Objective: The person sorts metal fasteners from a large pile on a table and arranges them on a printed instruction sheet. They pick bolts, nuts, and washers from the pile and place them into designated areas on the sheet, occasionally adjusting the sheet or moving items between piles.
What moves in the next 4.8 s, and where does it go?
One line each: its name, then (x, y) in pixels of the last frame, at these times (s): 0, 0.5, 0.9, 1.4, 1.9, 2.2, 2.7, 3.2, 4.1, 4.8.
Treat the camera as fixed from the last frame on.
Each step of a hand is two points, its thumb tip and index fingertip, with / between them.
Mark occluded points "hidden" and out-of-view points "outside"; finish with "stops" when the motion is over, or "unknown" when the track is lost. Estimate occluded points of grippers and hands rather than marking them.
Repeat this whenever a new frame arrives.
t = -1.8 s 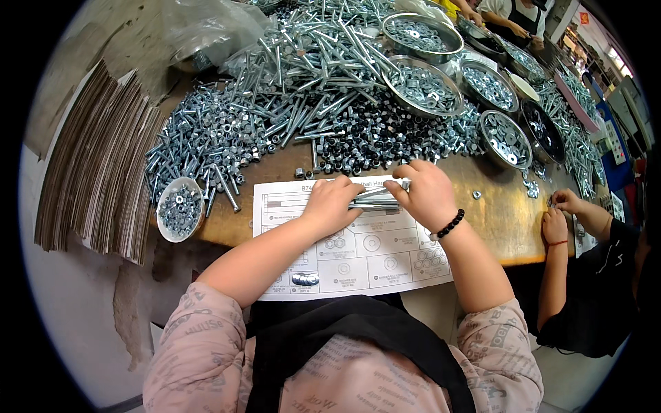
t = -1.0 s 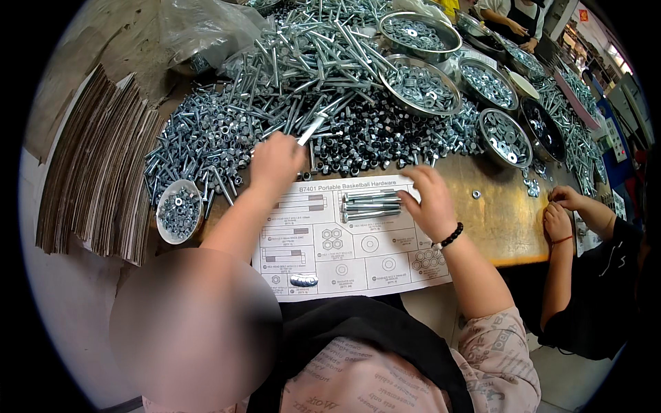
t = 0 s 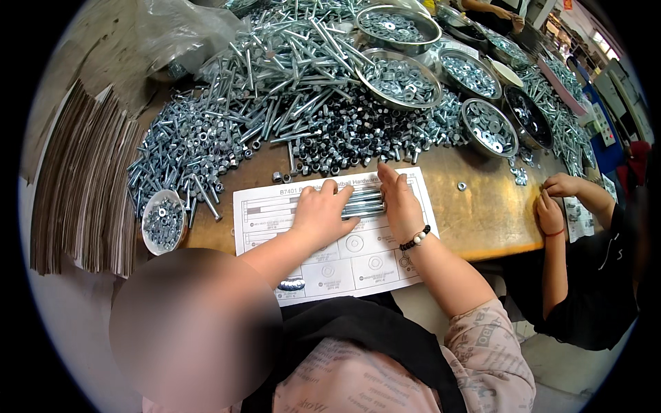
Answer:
short silver bolt: hidden (433, 144) (410, 186) stops
short silver bolt: hidden hidden (414, 151) (406, 189) stops
handful of black lock nuts: hidden hidden hidden hidden hidden hidden (344, 165) (423, 234) (408, 249) (413, 256)
left hand: (354, 221)/(348, 191) (361, 203)/(356, 177) (404, 159)/(405, 159) (399, 197)/(397, 194) (353, 176)/(353, 162) (328, 178)/(333, 167) (329, 175)/(332, 169) (374, 215)/(377, 206) (399, 258)/(403, 247) (342, 219)/(341, 185)
right hand: (402, 172)/(381, 165) (429, 144)/(434, 139) (414, 193)/(413, 185) (409, 182)/(407, 180) (398, 169)/(397, 162) (360, 168)/(362, 162) (354, 170)/(354, 162) (422, 242)/(420, 230) (418, 256)/(415, 244) (403, 189)/(392, 178)

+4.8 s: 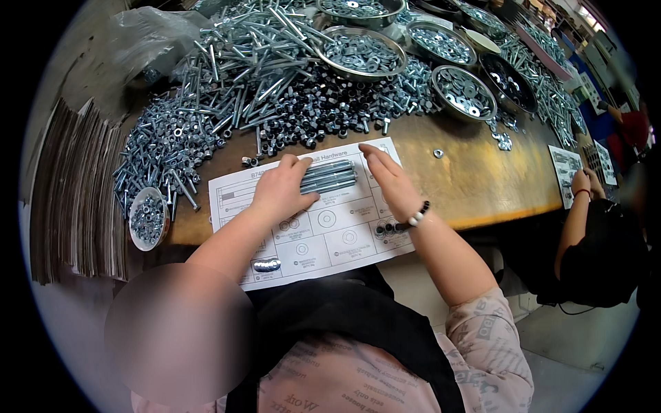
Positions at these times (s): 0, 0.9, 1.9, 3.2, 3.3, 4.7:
handful of black lock nuts: hidden (324, 133) (369, 156) (391, 219) stops
left hand: (314, 197)/(311, 163) (305, 147)/(309, 140) (303, 148)/(311, 143) (372, 222)/(388, 216) (372, 222)/(388, 216) (293, 209)/(303, 198)
right hand: (370, 160)/(360, 150) (339, 138)/(339, 132) (373, 165)/(368, 159) (410, 217)/(398, 211) (411, 217)/(399, 212) (460, 105)/(469, 98)

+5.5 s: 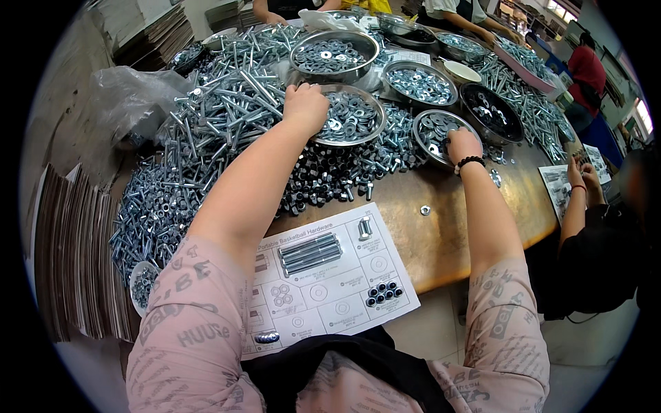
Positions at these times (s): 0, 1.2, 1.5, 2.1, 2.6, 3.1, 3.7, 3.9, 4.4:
large flat washer: (448, 142) (395, 230) (378, 261) stops
small stack of washers: (315, 95) (320, 179) (310, 248) (316, 288) (334, 299) (347, 306) (349, 305) (349, 305) hidden
single flat washer: hidden hidden hidden (340, 277) (415, 231) (370, 118) hidden hidden hidden
handful of silver lock nuts: hidden hidden hidden hidden hidden hidden hidden (239, 232) (217, 213)
left hand: (321, 115)/(322, 109) (312, 193)/(319, 180) (304, 263)/(306, 253) (317, 304)/(316, 286) (340, 310)/(348, 301) (337, 315)/(351, 295) (196, 271)/(194, 256) (196, 258)/(196, 247) (204, 237)/(203, 229)
right hand: (453, 142)/(452, 139) (402, 227)/(394, 219) (374, 261)/(372, 249) (348, 280)/(335, 268) (414, 238)/(406, 222) (366, 123)/(377, 105) (262, 248)/(263, 242) (241, 236)/(238, 227) (226, 218)/(223, 207)

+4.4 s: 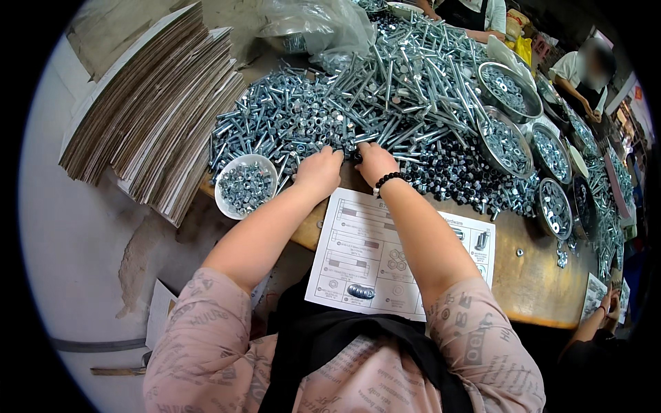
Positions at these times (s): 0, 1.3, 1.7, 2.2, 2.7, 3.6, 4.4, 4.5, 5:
handful of silver lock nuts: (354, 156) (404, 259) stops
handful of silver lock nuts: hidden (347, 164) (349, 165) (390, 255) (393, 258) stops
pair of medium silver bolts: hidden hidden hidden hidden hidden (247, 114) (366, 214) (366, 238) (346, 257)
left hand: (334, 170)/(336, 162) (341, 170)/(348, 158) (344, 173)/(350, 160) (382, 260)/(392, 248) (386, 268)/(398, 251) (249, 132)/(252, 131) (348, 206)/(351, 196) (353, 236)/(355, 228) (335, 253)/(337, 244)
right hand: (361, 165)/(363, 154) (402, 271)/(408, 254) (402, 276)/(399, 258) (402, 276)/(410, 259) (401, 271)/(410, 256) (426, 276)/(432, 258) (383, 252)/(390, 217) (374, 258)/(376, 242) (361, 274)/(364, 267)

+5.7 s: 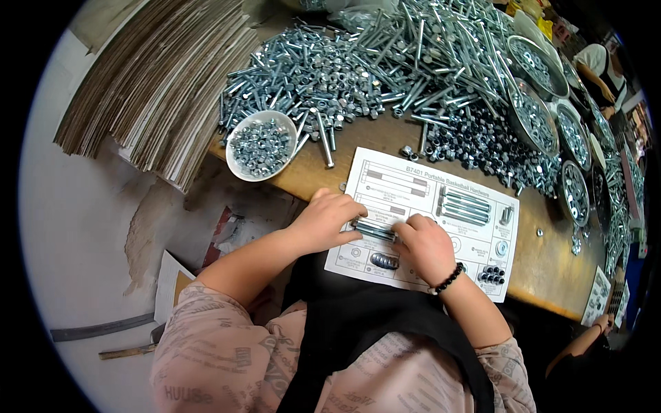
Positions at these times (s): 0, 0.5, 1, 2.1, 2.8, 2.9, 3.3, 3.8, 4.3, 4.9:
printed hardware instruction sheet: (430, 226) (430, 226) (430, 226) (430, 226) (430, 226) (430, 226) (431, 232) (436, 237) (498, 267) (542, 291)
pair of medium silver bolts: (373, 229) (373, 229) (373, 229) (371, 227) (543, 293) stops
small silver nut: hidden (262, 158) (302, 172) (355, 251) stops
left hand: (355, 231)/(359, 214) (262, 165)/(262, 155) (297, 184)/(301, 169) (354, 235)/(364, 215) (373, 267)/(381, 248) (372, 255)/(377, 234) (350, 194)/(352, 174) (344, 182)/(347, 165) (457, 215)/(459, 199) (521, 255)/(520, 237)
right hand: (399, 247)/(399, 233) (431, 247)/(433, 230) (434, 250)/(436, 237) (398, 245)/(402, 237) (397, 267)/(406, 259) (414, 265)/(423, 257) (506, 296)/(514, 285) (491, 311)/(496, 297) (525, 329)/(527, 322) (536, 331)/(537, 322)

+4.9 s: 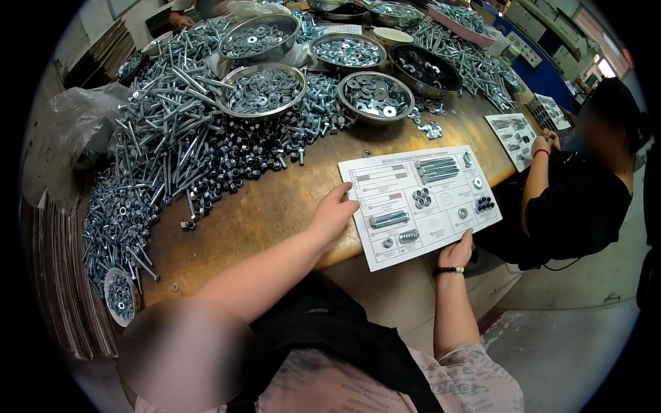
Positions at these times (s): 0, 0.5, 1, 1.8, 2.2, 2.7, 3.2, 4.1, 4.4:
printed hardware instruction sheet: (428, 201) (445, 189) stops
printed hardware instruction sheet: hidden hidden hidden hidden hidden hidden (102, 211) (253, 251) (247, 258)
left hand: (357, 204)/(351, 186) (374, 214)/(373, 192) (268, 259)/(270, 233) unknown
right hand: (472, 228)/(465, 219) (486, 207)/(478, 198) (457, 184)/(466, 171) (331, 178)/(326, 158) (280, 228)/(270, 208) (284, 237)/(273, 219) (344, 181)/(325, 162) (360, 208)/(355, 187) (274, 237)/(263, 229)

